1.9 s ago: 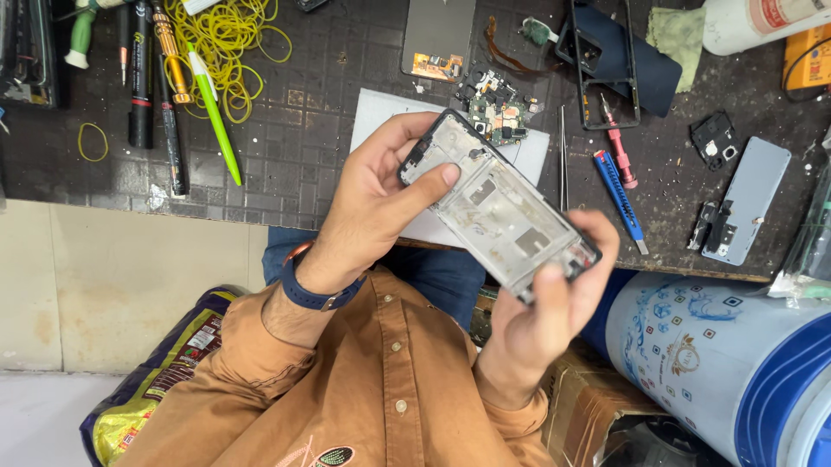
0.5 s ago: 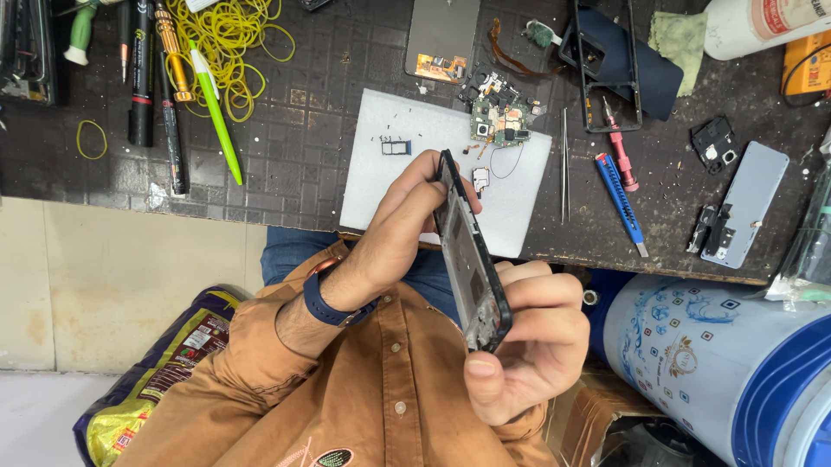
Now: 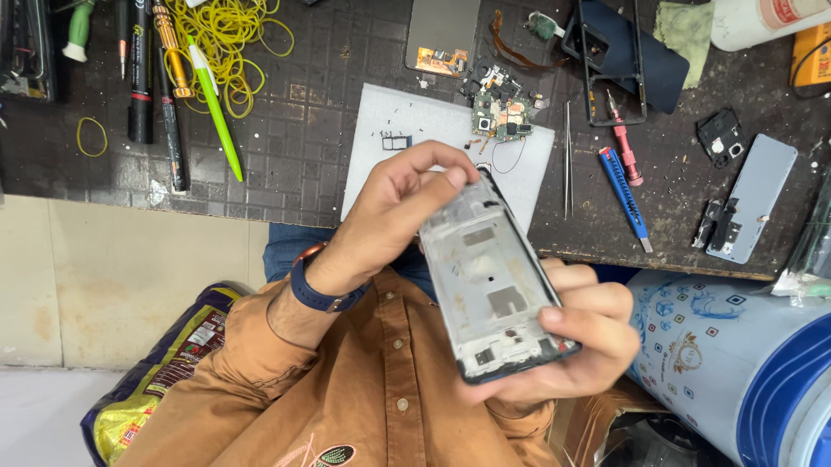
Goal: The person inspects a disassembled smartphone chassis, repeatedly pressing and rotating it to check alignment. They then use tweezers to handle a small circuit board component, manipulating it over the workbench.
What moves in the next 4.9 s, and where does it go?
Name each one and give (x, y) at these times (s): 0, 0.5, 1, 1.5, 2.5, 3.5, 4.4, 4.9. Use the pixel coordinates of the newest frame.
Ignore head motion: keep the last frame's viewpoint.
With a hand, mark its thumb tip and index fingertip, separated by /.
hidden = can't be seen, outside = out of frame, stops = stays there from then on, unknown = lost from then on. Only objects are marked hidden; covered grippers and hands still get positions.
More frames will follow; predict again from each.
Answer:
smartphone chassis frame: (491, 278) (497, 266) (506, 269) (501, 264) (488, 273) (508, 249) stops
left hand: (459, 175)/(477, 175) (467, 180)/(498, 172) (469, 184)/(489, 182) (464, 178)/(494, 183) (433, 153)/(472, 156) (458, 135)/(482, 186) (465, 138)/(452, 198) (468, 140)/(467, 192)
right hand: (463, 383)/(551, 318) (478, 365)/(511, 348) (478, 348)/(488, 341) (481, 352)/(515, 334) (489, 356)/(560, 275) (517, 335)/(537, 319) (506, 349)/(520, 324) (501, 354)/(521, 331)

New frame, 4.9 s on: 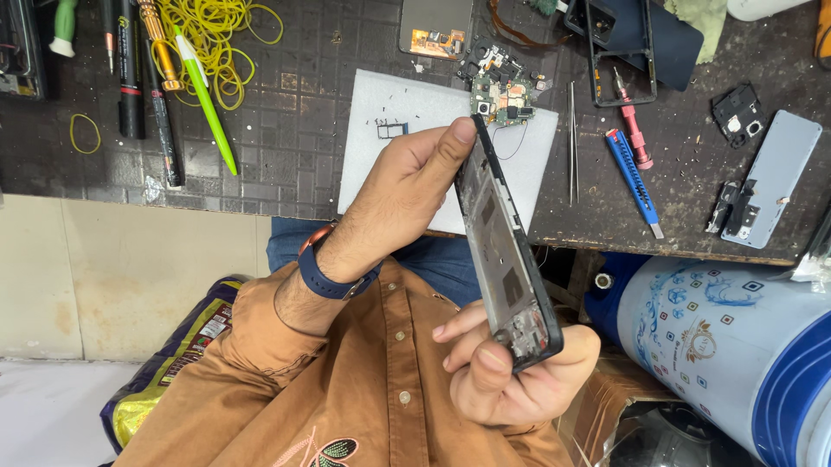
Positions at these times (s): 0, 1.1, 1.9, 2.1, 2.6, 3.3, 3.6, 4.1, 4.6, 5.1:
smartphone chassis frame: (505, 246) (430, 221) (436, 195) (435, 191) (390, 244) (349, 187) (347, 174) (355, 172) (363, 175) (371, 169)
small black and silver speaker module: (478, 163) (478, 163) (478, 163) (478, 163) (478, 163) (478, 163) (478, 163) (468, 171) (473, 181) (477, 205)
left hand: (461, 127)/(464, 183) (390, 115)/(469, 128) (403, 173)/(442, 156) (406, 189)/(449, 159) (374, 244)/(389, 197) (333, 156)/(380, 136) (327, 140)/(376, 119) (352, 139)/(386, 126) (372, 146)/(387, 116) (372, 138)/(292, 78)
right hand: (493, 354)/(517, 328) (426, 299)/(464, 296) (446, 281)/(459, 266) (451, 281)/(463, 265) (422, 276)/(412, 280) (436, 258)/(424, 253) (458, 197)/(488, 178) (467, 188)/(486, 175) (474, 196)/(485, 173) (477, 207)/(484, 194)

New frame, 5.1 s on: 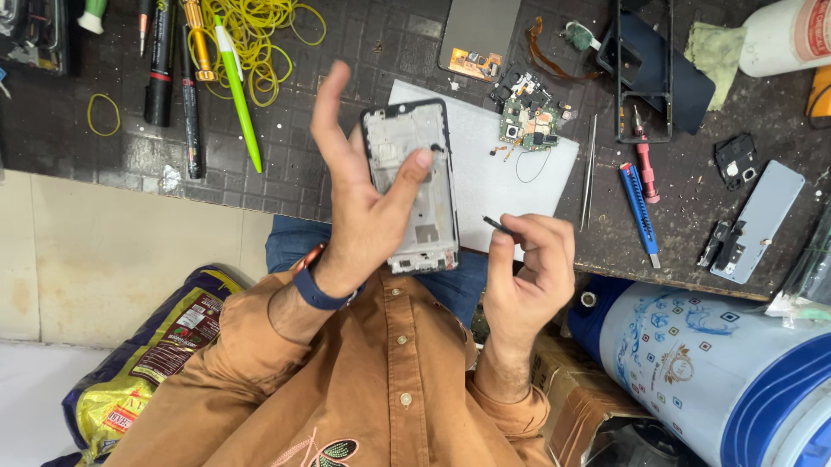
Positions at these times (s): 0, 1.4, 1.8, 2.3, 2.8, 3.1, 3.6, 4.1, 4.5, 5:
smartphone chassis frame: (412, 187) (310, 134) (313, 127) (302, 122) (375, 181) (397, 197) (421, 195) (433, 198) (447, 201) (453, 205)
small black and silver speaker module: (501, 228) (532, 253) (531, 252) (524, 232) (530, 205) (532, 207) (536, 211) (538, 212) (536, 210) hidden
left hand: (417, 158)/(346, 90) (310, 112)/(257, 67) (318, 104)/(268, 53) (295, 99)/(242, 48) (346, 168)/(299, 110) (360, 177)/(328, 169) (377, 191)/(357, 186) (403, 197)/(376, 162) (416, 212)/(378, 159) (408, 218)/(379, 164)
right hand: (500, 230)/(510, 219) (533, 255)/(538, 247) (533, 256)/(536, 247) (531, 240)/(543, 227) (536, 220)/(542, 211) (537, 220)/(542, 214) (540, 226)/(548, 219) (541, 229)/(548, 222) (537, 228)/(547, 218) (553, 174)/(568, 137)

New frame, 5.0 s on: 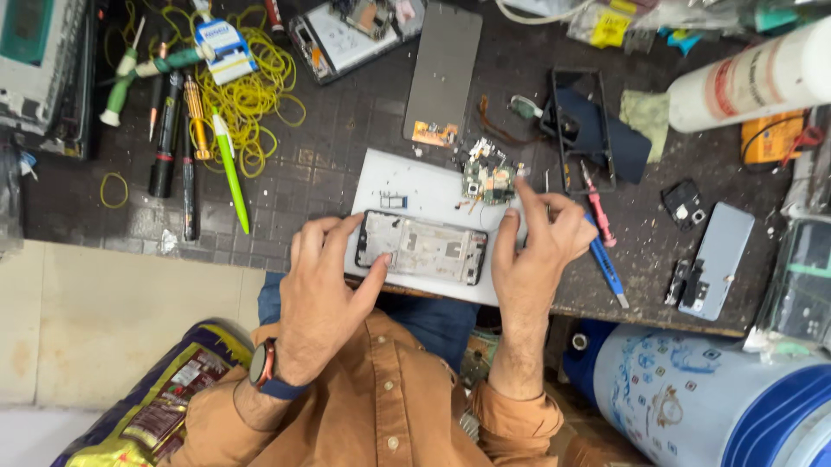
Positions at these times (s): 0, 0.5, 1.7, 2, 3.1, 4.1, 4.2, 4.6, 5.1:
metal tweezers: (548, 208) (548, 208) (548, 208) (542, 216) (548, 268) (524, 272) (529, 267) (537, 249) (543, 253)
small dark green circuit board: (497, 195) (495, 199) (467, 227) (467, 232) (476, 240) (474, 237) stops
left hand: (383, 260)/(356, 214) (386, 250)/(365, 211) (464, 235)/(465, 220) (465, 242)/(471, 222) (465, 249)/(476, 228) (455, 248)/(474, 226) (452, 246)/(471, 225) (442, 239)/(471, 226) (446, 238)/(469, 224)
right hand: (511, 214)/(517, 182) (497, 210)/(508, 193) (543, 235)/(565, 224) (549, 244)/(553, 229) (506, 255)/(524, 252) (494, 251)/(504, 248) (493, 248)/(503, 244) (492, 246)/(501, 243) (513, 253)/(515, 249)

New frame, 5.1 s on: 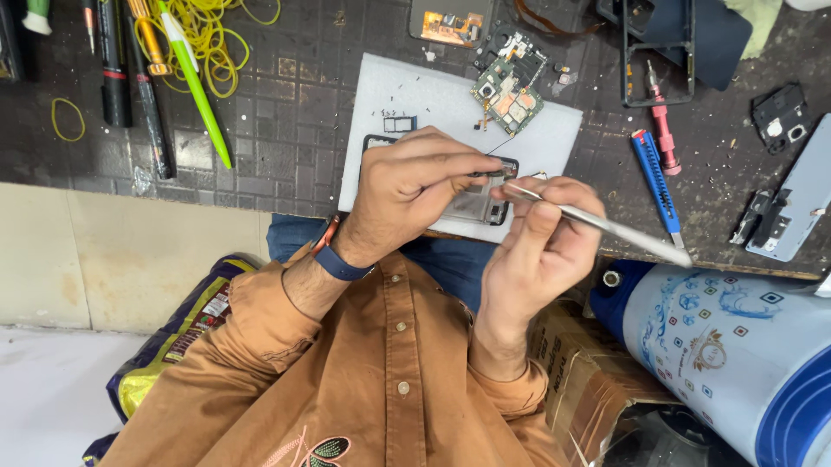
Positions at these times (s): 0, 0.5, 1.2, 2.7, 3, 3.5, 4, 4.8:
metal tweezers: (597, 223) (595, 227) (591, 215) (555, 145) (561, 159) (558, 170) (557, 148) (607, 106)
small dark green circuit board: (492, 174) (493, 173) (494, 175) (492, 160) (494, 166) (495, 174) (496, 170) (473, 159)
green phone motherboard: (506, 96) (506, 96) (506, 96) (506, 96) (506, 96) (489, 94) (486, 100) (494, 109)
left hand: (461, 172)/(493, 156) (467, 175)/(494, 157) (459, 174)/(492, 156) (486, 176)/(493, 144) (479, 171)/(484, 143) (485, 198)/(489, 165) (482, 190)/(486, 179) (474, 174)/(462, 151)
right hand: (550, 198)/(552, 192) (532, 188)/(537, 185) (522, 179)/(527, 175) (512, 159)/(515, 158) (510, 166)/(519, 166) (513, 178)/(519, 176) (519, 180)/(511, 175) (585, 154)/(570, 135)

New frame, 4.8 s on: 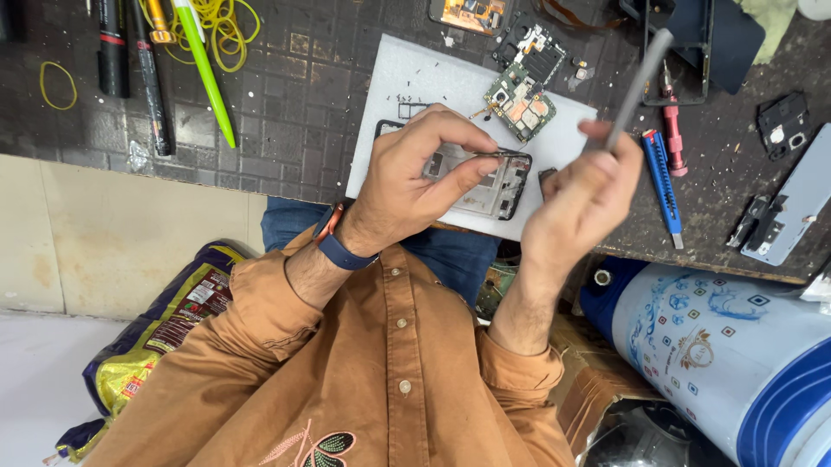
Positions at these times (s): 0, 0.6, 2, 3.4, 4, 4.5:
metal tweezers: (628, 106) (660, 195) (600, 345) (546, 388) (550, 363) (627, 349)
small dark green circuit board: (493, 153) (459, 122) (481, 239) (494, 270) (488, 275) (487, 264)
left hand: (494, 168)/(483, 144) (453, 135)/(440, 106) (462, 227)/(489, 226) (477, 259)/(505, 257) (473, 261)/(493, 266) (474, 250)/(494, 253)
right hand: (603, 153)/(588, 134) (589, 192)/(610, 178) (520, 273)/(564, 276) (491, 276)/(520, 295) (519, 300)/(564, 335) (556, 310)/(585, 290)

